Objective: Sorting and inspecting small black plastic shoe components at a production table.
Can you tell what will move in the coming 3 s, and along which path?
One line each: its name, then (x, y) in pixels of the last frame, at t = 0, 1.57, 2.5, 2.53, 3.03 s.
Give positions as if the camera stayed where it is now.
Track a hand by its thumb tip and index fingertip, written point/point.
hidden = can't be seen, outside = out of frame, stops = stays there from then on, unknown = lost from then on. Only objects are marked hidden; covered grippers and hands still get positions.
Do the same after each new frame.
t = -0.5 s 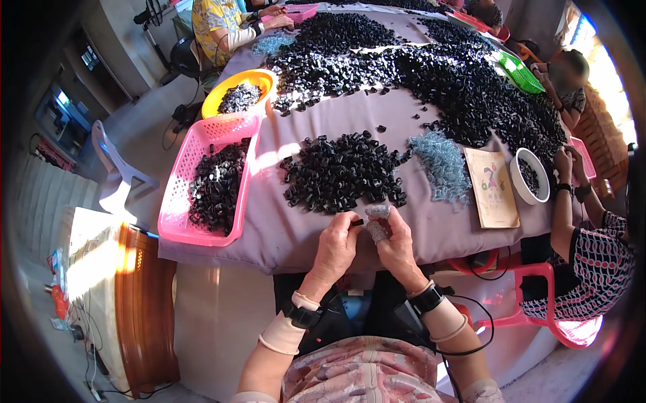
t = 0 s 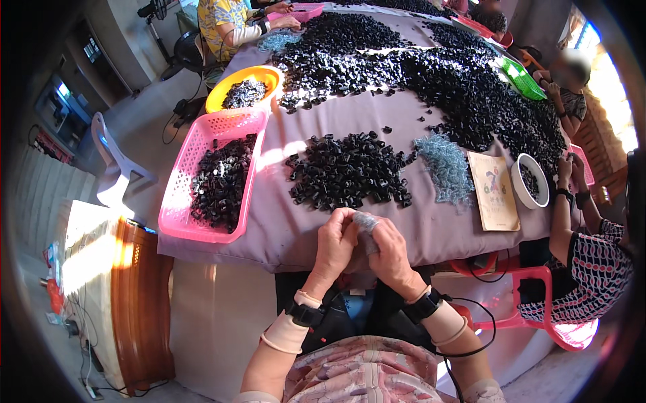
left hand: (357, 221)/(355, 215) (342, 217)/(349, 210) stops
right hand: (375, 239)/(364, 216) (360, 217)/(360, 209) (357, 227)/(354, 213) stops

